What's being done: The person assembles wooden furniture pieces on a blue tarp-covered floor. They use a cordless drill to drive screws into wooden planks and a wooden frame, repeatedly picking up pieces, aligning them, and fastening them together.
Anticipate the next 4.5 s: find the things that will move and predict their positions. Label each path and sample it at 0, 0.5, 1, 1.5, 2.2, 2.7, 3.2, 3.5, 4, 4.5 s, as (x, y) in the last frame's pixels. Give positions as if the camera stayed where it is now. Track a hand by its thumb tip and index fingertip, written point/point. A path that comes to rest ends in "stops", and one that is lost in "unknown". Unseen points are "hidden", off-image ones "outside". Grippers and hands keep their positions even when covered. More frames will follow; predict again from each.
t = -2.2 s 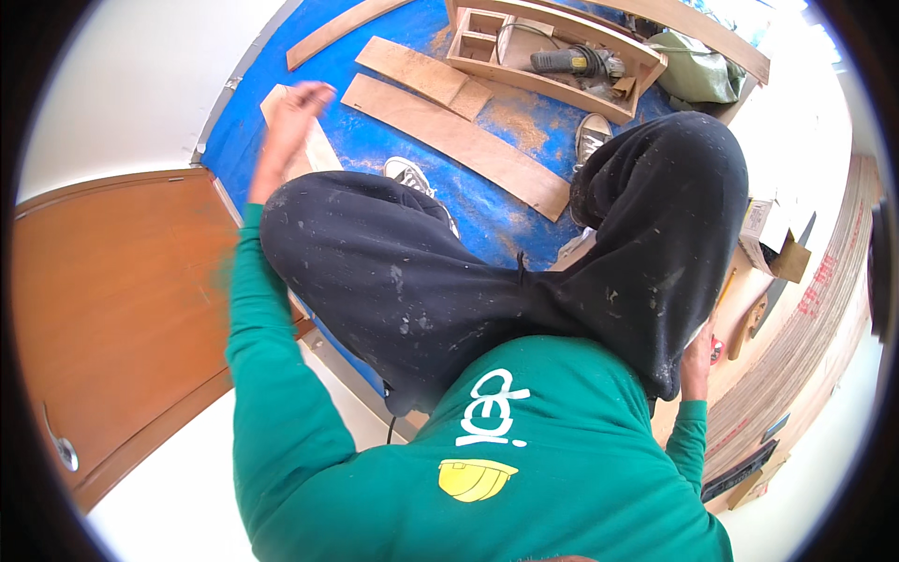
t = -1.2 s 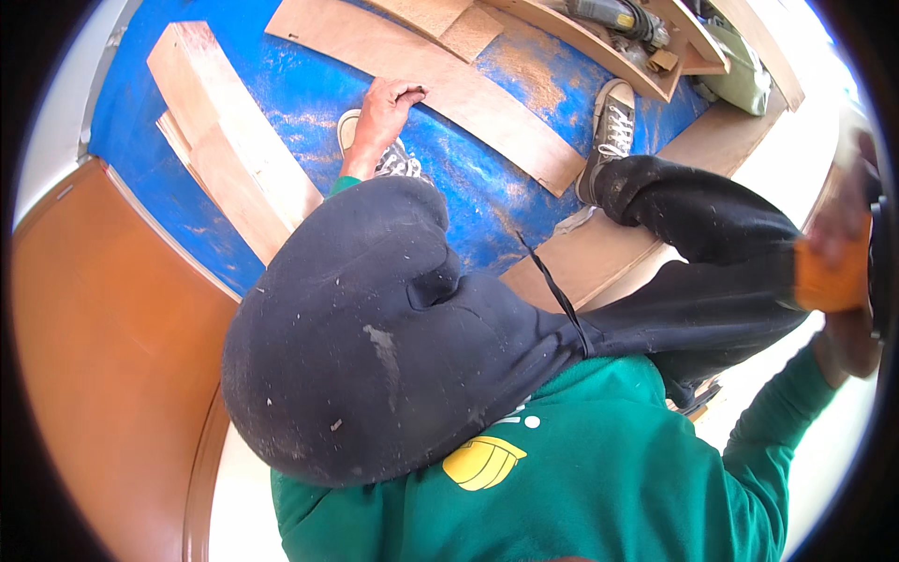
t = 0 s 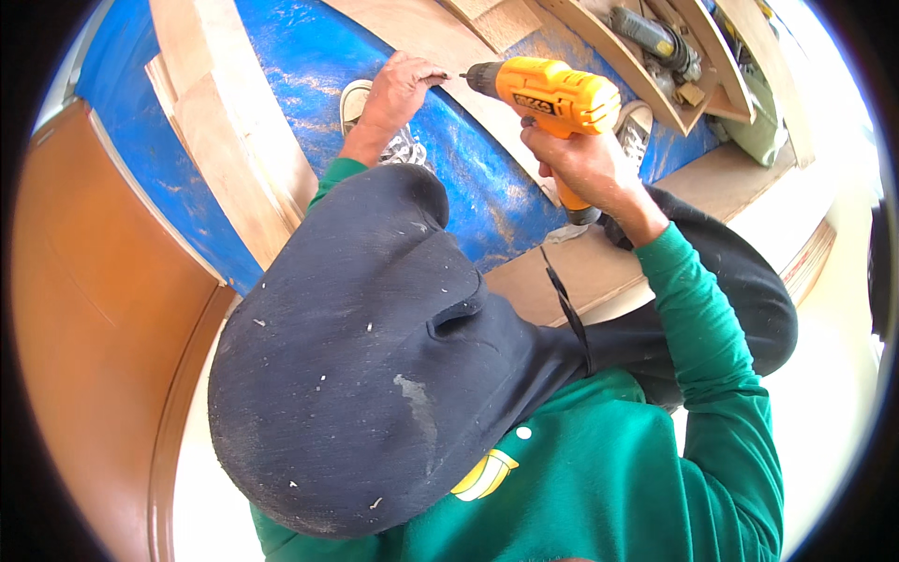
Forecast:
orange cordless drill: (552, 104) (539, 86) (536, 85) (516, 82) (511, 78) (511, 76) (512, 75) (512, 72) (509, 76) (505, 77)
left hand: (438, 79)/(445, 73) (447, 81)/(451, 72) (449, 80)/(455, 76) (455, 88)/(453, 80) (458, 83)/(458, 82) (455, 81)/(457, 79) (450, 85)/(454, 58) stops
right hand: (525, 135)/(525, 120) (519, 122)/(516, 114) (517, 122)/(512, 107) (509, 112)/(504, 91) (510, 112)/(506, 92) (508, 113)/(504, 96) stops

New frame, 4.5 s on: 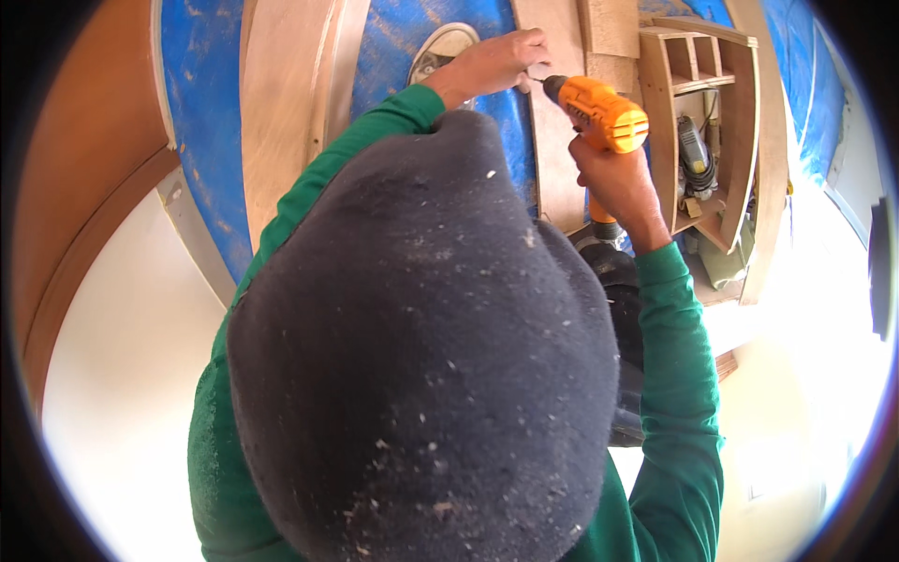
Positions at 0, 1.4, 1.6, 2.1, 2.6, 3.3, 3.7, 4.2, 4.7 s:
orange cordless drill: (600, 115) hidden hidden (652, 478) (678, 482) (686, 474) (675, 461) (684, 462) (655, 475)
wide plywood plank with screws: (553, 59) (751, 139) (796, 221) (845, 404) (795, 459) (787, 489) (780, 495) (796, 462) (730, 174)
black screw: (534, 79) hidden hidden (825, 437) (774, 470) (760, 493) (756, 492) (771, 464) hidden
right hand: (581, 146)/(582, 129) (543, 368)/(549, 360) (555, 371)/(564, 365) (648, 474)/(656, 458) (656, 483)/(676, 462) (663, 471)/(673, 457) (653, 456)/(664, 441) (659, 460)/(682, 436) (640, 460)/(661, 454)

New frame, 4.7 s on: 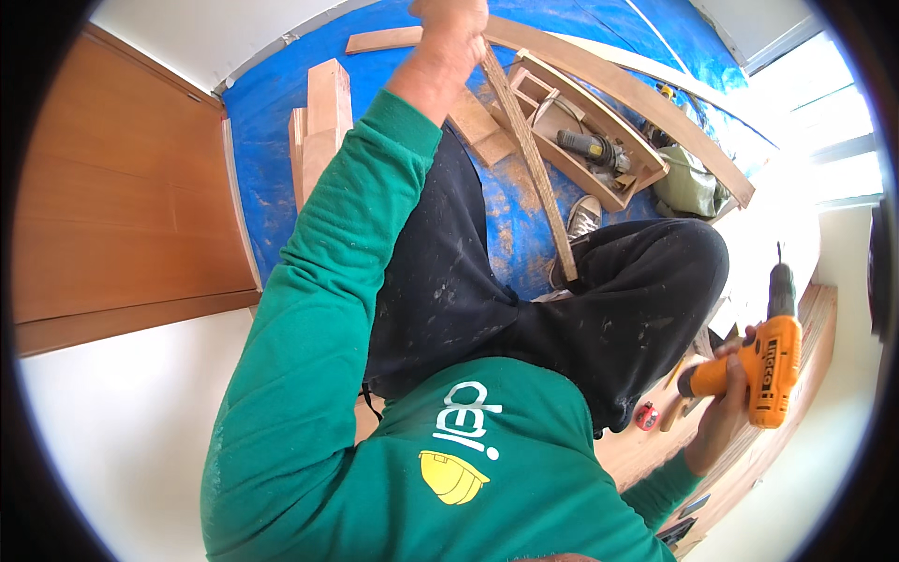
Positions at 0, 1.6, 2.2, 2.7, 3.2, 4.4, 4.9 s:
wide plywood plank with screws: (508, 105) (568, 100) (531, 37) (676, 71) (714, 71) (480, 127) (474, 154)
narrower plywood plank: (319, 166) (319, 166) (319, 166) (327, 243) (208, 137) (432, 166) (441, 178)
black screw: hidden hidden (546, 108) (684, 63) (723, 59) (476, 144) (466, 169)
left hand: outside outside outside (346, 273)/(296, 248) (194, 79)/(229, 82) (447, 159)/(418, 159) (456, 176)/(425, 166)
right hand: (730, 357)/(751, 334) (625, 434)/(636, 419) (609, 113)/(606, 126) (683, 122)/(661, 115) (718, 118)/(690, 102) (508, 154)/(533, 182) (497, 174)/(520, 193)

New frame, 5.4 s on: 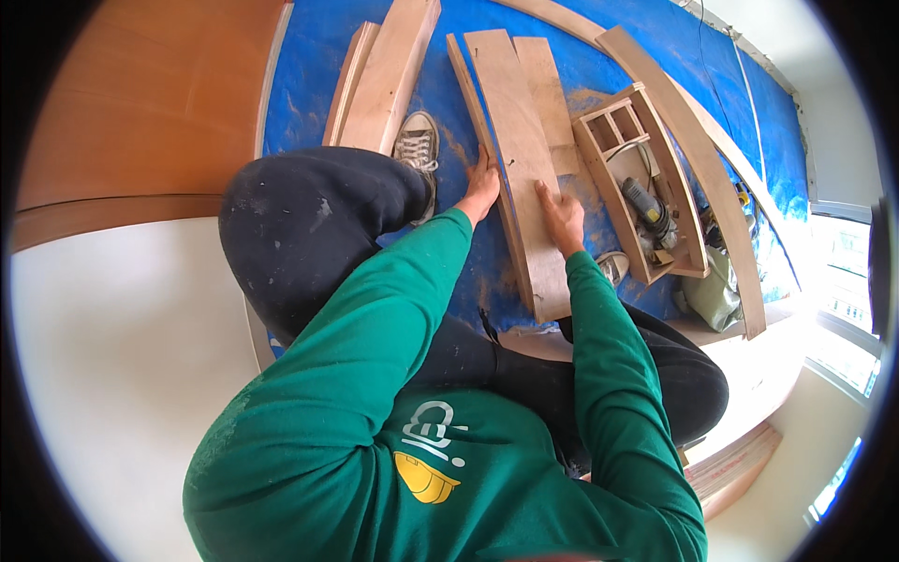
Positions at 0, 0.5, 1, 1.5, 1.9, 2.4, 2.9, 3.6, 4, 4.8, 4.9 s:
wide plywood plank with screws: (525, 157) (519, 157) (517, 157) (510, 160) (518, 153) (527, 153) (562, 130) (536, 115) (520, 125) (552, 119) (554, 118)
narrower plywood plank: (490, 162) (492, 167) (491, 170) (486, 173) (484, 155) (486, 128) (509, 164) (482, 140) (471, 140) (513, 128) (514, 127)
black screw: (510, 162) (506, 161) (503, 159) (497, 159) (502, 153) (507, 146) (543, 120) (523, 97) (507, 113) (541, 106) (543, 107)
left hand: (495, 157)/(480, 147) (495, 159)/(482, 147) (497, 151)/(482, 141) (492, 151)/(477, 135) (491, 162)/(486, 150) (496, 213)/(468, 213) (538, 215)/(489, 211) (507, 188)/(480, 154) (494, 205)/(462, 161) (501, 203)/(490, 205) (490, 213)/(496, 228)
right hand: (540, 182)/(559, 199) (533, 178)/(551, 198) (530, 179)/(552, 194) (543, 226)/(553, 238) (544, 273)/(560, 265) (541, 266)/(551, 260) (609, 222)/(606, 242) (559, 205)/(566, 233) (543, 214)/(551, 243) (556, 213)/(562, 243) (554, 214)/(560, 243)

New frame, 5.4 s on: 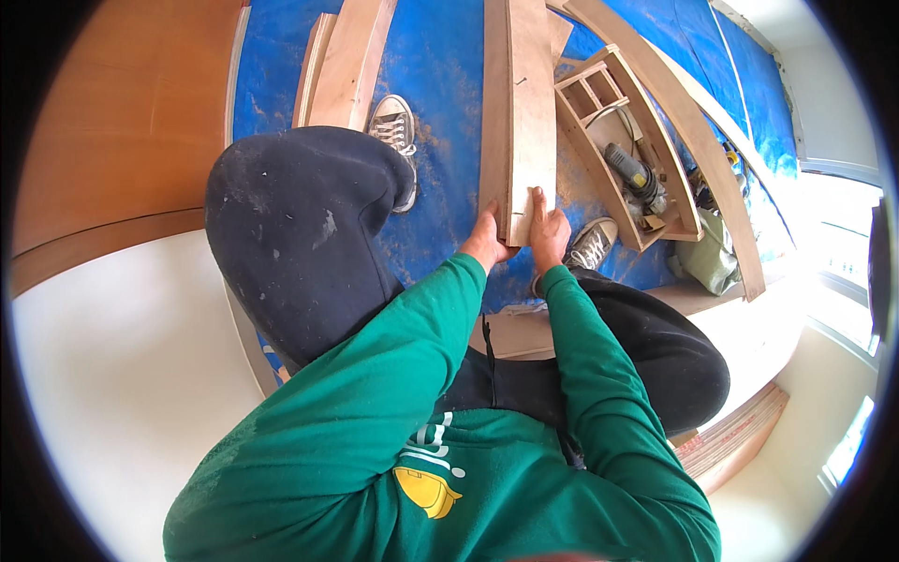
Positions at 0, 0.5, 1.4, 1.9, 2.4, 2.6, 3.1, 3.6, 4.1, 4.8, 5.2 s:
wide plywood plank with screws: (532, 91) (524, 99) (523, 133) (523, 138) (527, 142) (528, 140) (515, 104) (511, 94) stops
narrower plywood plank: (494, 101) (493, 109) (493, 141) (493, 146) (494, 149) (495, 147) (486, 103) (486, 100) stops
black screw: (520, 81) (509, 80) hidden hidden hidden hidden (498, 77) (494, 78) (502, 81) stops
left hand: (495, 202)/(512, 204) (492, 205)/(509, 206) (493, 209)/(507, 210) (494, 209)/(509, 209) (497, 209)/(510, 211) (500, 208)/(509, 214) (508, 125)/(478, 114) (499, 126)/(478, 110) (503, 129)/(487, 113) stops
right hand: (536, 188)/(544, 220) (521, 189)/(535, 214) (513, 200)/(530, 203) (512, 204)/(525, 211) (516, 204)/(526, 210) (515, 205)/(526, 213) (502, 205)/(526, 208) (523, 148)/(529, 163) (514, 91)/(520, 98) (513, 91)/(519, 99) (525, 106)/(532, 127)

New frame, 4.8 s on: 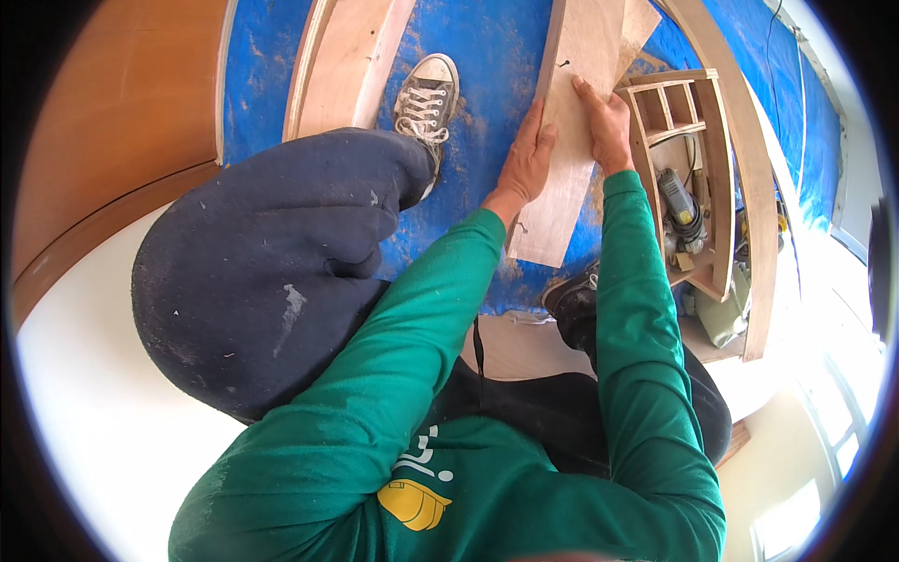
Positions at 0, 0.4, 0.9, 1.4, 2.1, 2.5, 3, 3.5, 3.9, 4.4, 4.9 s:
wide plywood plank with screws: (579, 84) (580, 85) (569, 157) (556, 156) (521, 176) (525, 163) (566, 182) (574, 190) (568, 189) (570, 164) (569, 175)
narrower plywood plank: (544, 77) (546, 76) (513, 213) hidden hidden hidden (519, 207) (519, 215) (519, 222) stops
left hand: (553, 125)/(537, 98) (554, 125)/(537, 97) (557, 121)/(542, 91) (544, 111)/(546, 91) (519, 75)/(518, 56) (524, 72)/(527, 75) (560, 112)/(551, 90) (568, 123)/(552, 94) (558, 121)/(544, 95) (550, 123)/(541, 97) (549, 127)/(540, 97)
right hand: (577, 81)/(580, 87) (587, 101)/(586, 122) (777, 355)/(779, 333) (561, 365)/(563, 355) (547, 435)/(548, 437) (578, 481)/(575, 481) (532, 283)/(527, 291) (526, 245)/(509, 246) (532, 252)/(518, 264) (548, 203)/(543, 196) (550, 209)/(542, 198)

